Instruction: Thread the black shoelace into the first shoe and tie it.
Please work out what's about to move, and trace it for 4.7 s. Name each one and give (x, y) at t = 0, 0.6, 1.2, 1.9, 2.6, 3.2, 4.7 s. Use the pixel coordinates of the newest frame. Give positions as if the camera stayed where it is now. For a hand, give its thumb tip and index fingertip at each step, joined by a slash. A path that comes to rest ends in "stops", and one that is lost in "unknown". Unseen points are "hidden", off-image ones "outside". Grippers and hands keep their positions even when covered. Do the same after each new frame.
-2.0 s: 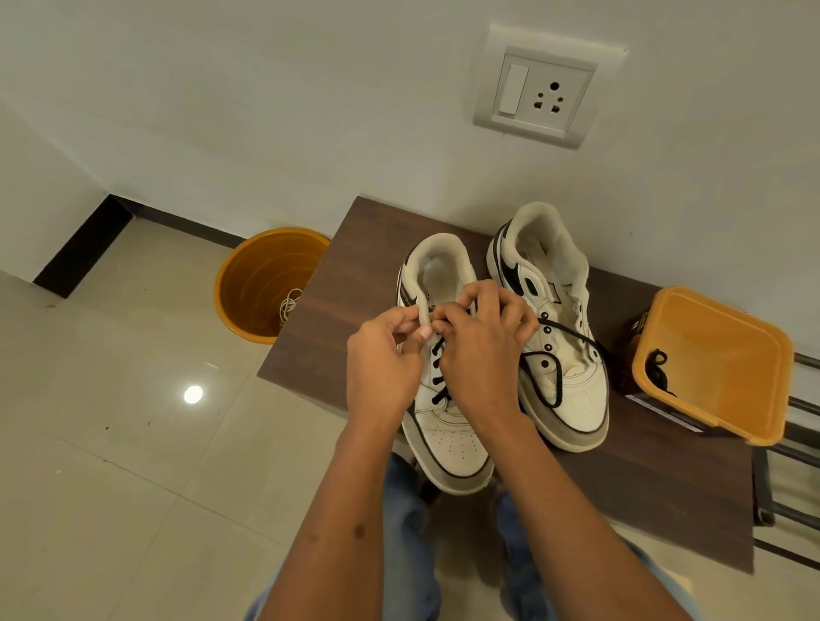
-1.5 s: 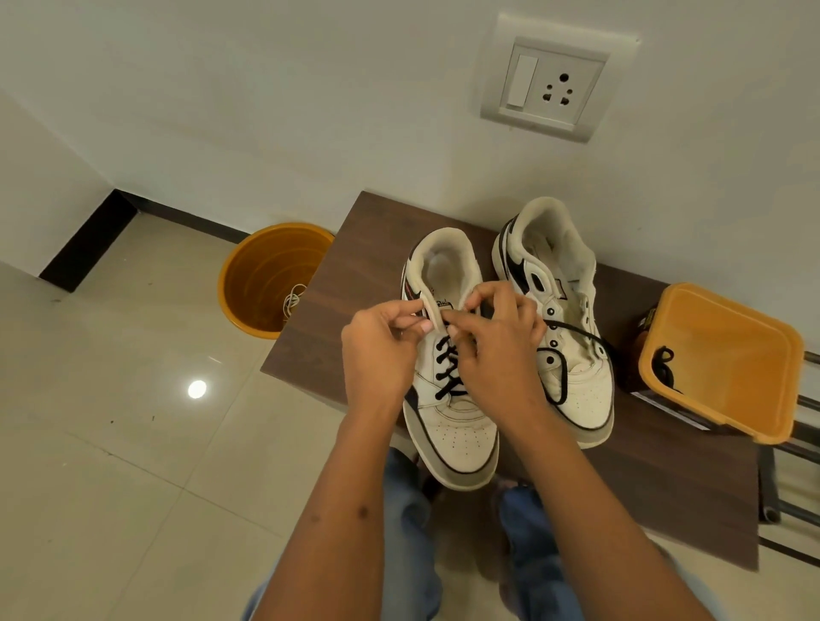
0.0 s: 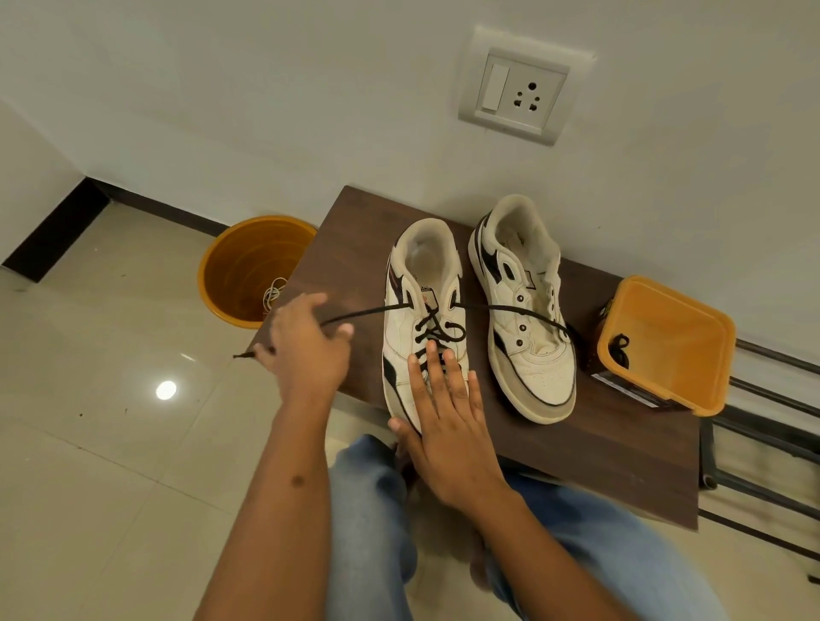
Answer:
left hand: (342, 322)/(323, 296) (320, 299)/(324, 298) (388, 321)/(391, 302) (432, 340)/(453, 364) (433, 280)/(405, 276) (403, 296)/(401, 286) (404, 295)/(405, 292)
right hand: (398, 414)/(417, 357) (395, 414)/(415, 356) (497, 342)/(506, 328) (557, 268)/(565, 253) (467, 323)/(465, 312) (414, 294)/(415, 293) (422, 291)/(414, 286)

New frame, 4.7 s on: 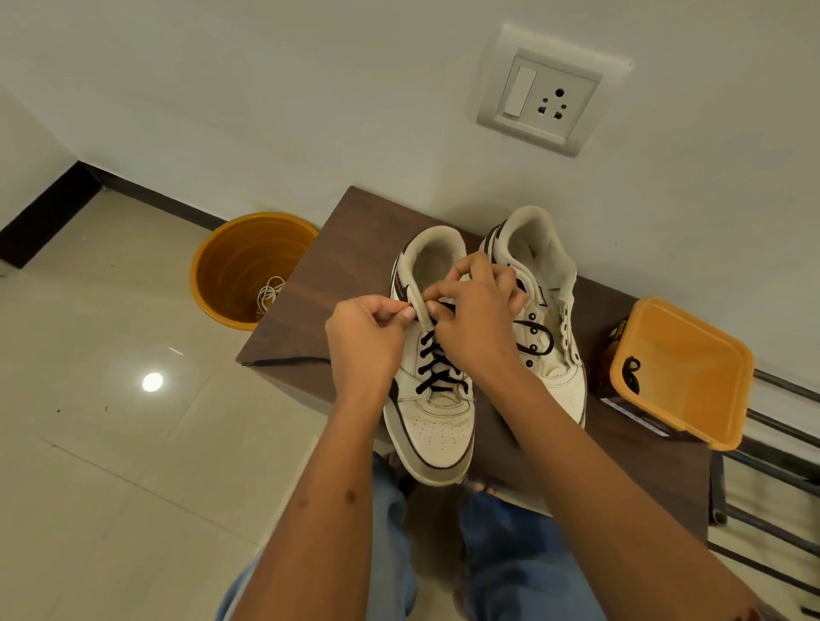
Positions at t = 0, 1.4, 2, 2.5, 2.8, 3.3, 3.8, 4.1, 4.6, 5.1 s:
black shoelace: (434, 355) (430, 333) (430, 341) (437, 342) (450, 360) (453, 359) (445, 349) stops
left hand: (410, 306)/(412, 303) (282, 291)/(286, 287) (441, 332)/(447, 342) (383, 279)/(391, 283) (488, 333)/(491, 334) (470, 320)/(476, 319) (470, 301)/(468, 273) (458, 286)/(460, 277) (451, 297)/(448, 291) (454, 306)/(451, 303)
right hand: (430, 302)/(421, 297) (402, 423)/(422, 364) (427, 374)/(435, 347) (469, 356)/(455, 385) (494, 343)/(482, 360) (494, 332)/(492, 319) (486, 327)/(478, 319) (493, 305)/(497, 279) (471, 302)/(463, 299) (474, 305)/(465, 303)

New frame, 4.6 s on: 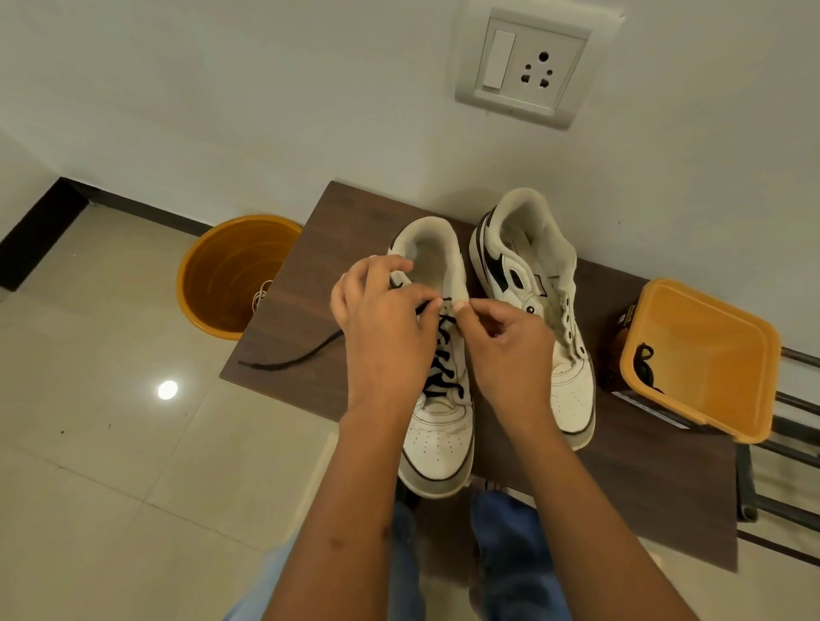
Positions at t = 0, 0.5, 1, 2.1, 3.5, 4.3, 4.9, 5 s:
left hand: (438, 297)/(435, 290) (443, 306)/(439, 302) (443, 299)/(450, 296) (444, 297)/(441, 297) (453, 290)/(436, 297) (417, 280)/(413, 280) (415, 274)/(411, 277) (417, 275)/(415, 272)
right hand: (461, 301)/(451, 299) (464, 304)/(454, 301) (477, 290)/(455, 303) (464, 313)/(465, 306) (456, 307)/(452, 308) (510, 301)/(506, 293) (542, 292)/(532, 287) (543, 296)/(535, 292)

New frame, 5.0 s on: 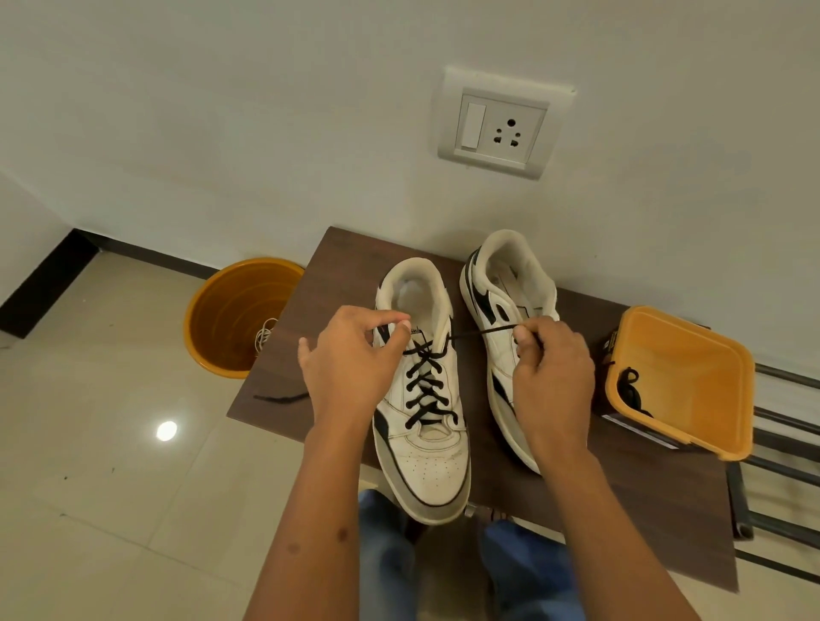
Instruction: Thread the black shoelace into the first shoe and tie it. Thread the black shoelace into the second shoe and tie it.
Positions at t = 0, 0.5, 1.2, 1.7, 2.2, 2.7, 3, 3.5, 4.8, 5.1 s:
white sneaker with black trim: (422, 391) (420, 396) (420, 396) (421, 392) (401, 358) (378, 356) (380, 356) (380, 361) stops
white sneaker with black trim: (520, 352) (520, 352) (520, 352) (520, 352) (518, 347) (509, 380) stops
black shoelace: (427, 374) (425, 370) (427, 362) (425, 354) (385, 328) stops
black shoelace: (629, 389) (629, 389) (629, 389) (629, 389) (629, 389) (629, 389) (629, 382) (664, 373) outside hidden
left hand: (410, 314)/(408, 310) (354, 424)/(355, 436) (411, 305)/(416, 314) (394, 336)/(377, 307) (448, 404)/(373, 341) (420, 411)/(353, 354) (418, 414)/(354, 358) (445, 408)/(407, 343) (812, 517)/outside (615, 389)/(652, 452)
right hand: (527, 328)/(520, 324) (598, 390)/(595, 380) (445, 309)/(410, 290) (472, 293)/(447, 284) (507, 439)/(536, 369) (577, 396)/(573, 379) (637, 393)/(628, 368) (655, 357)/(661, 343) outside outside

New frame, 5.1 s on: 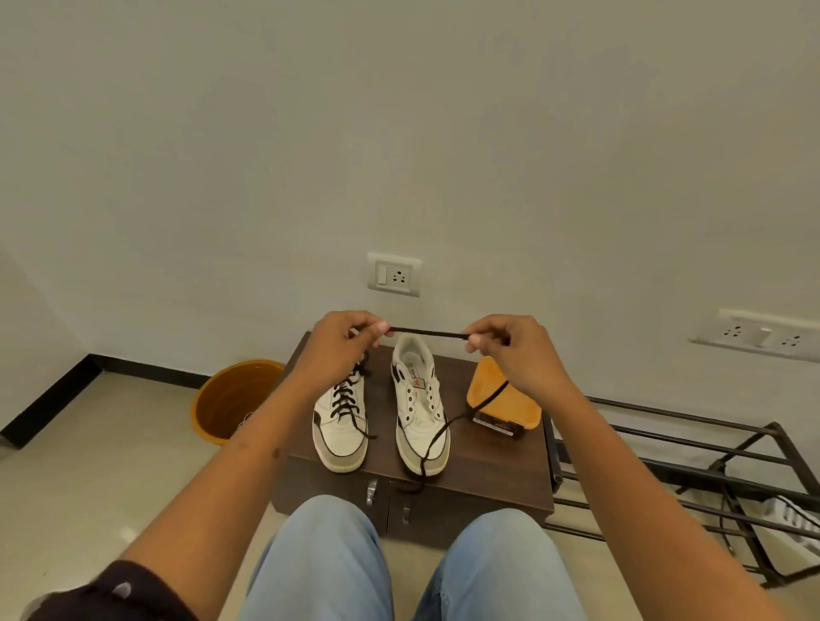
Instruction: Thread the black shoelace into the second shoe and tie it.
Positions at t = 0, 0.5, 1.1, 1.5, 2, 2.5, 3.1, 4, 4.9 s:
black shoelace: (442, 334) (472, 336) (469, 325) (464, 328) (413, 404) (478, 365) (491, 415) (497, 413) (496, 424)
left hand: (386, 321)/(393, 331) (393, 344)/(390, 305) (335, 335)/(335, 359) (319, 337)/(325, 362) (384, 364)/(386, 371) (394, 387)/(402, 402) (431, 419)/(436, 399) (427, 417)/(426, 416) (428, 417)/(429, 413)
right hand: (473, 335)/(462, 333) (477, 330)/(472, 332) (553, 311)/(547, 315) (574, 302)/(569, 308) (481, 341)/(484, 317) (506, 355)/(495, 371) (434, 429)/(424, 415) (453, 411)/(446, 408) (447, 414)/(443, 414)

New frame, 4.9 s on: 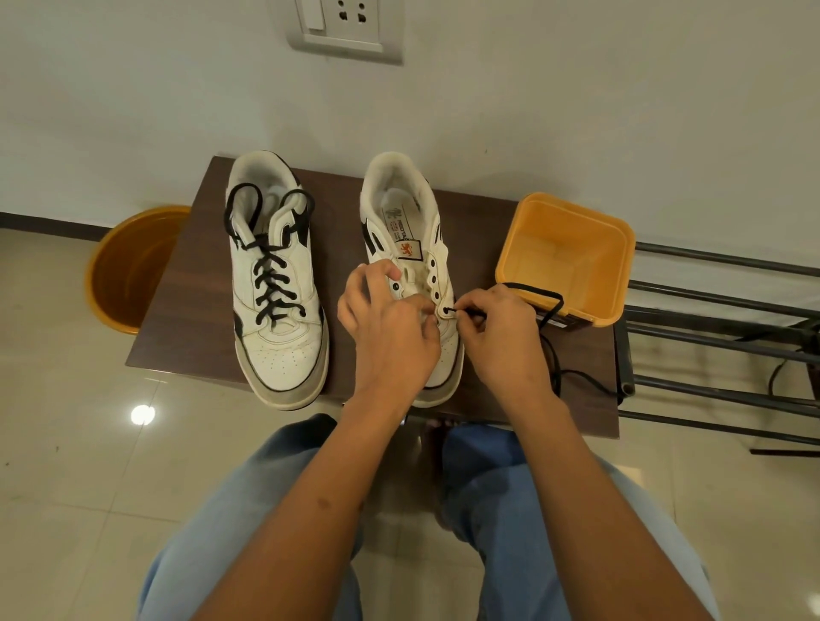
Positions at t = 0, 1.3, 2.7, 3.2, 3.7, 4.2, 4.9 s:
black shoelace: (547, 327) (540, 329) (536, 334) (527, 336) (535, 336) stops
left hand: (428, 317)/(429, 308) (429, 322)/(432, 314) (430, 330)/(427, 323) (353, 310)/(358, 300) (409, 308)/(380, 300) (402, 318)/(388, 306) (375, 326)/(381, 307)
right hand: (459, 310)/(453, 308) (452, 315)/(440, 304) (435, 375)/(424, 351) (428, 349)/(426, 346) (437, 311)/(432, 293) (422, 322)/(416, 319) (411, 327)/(408, 321)

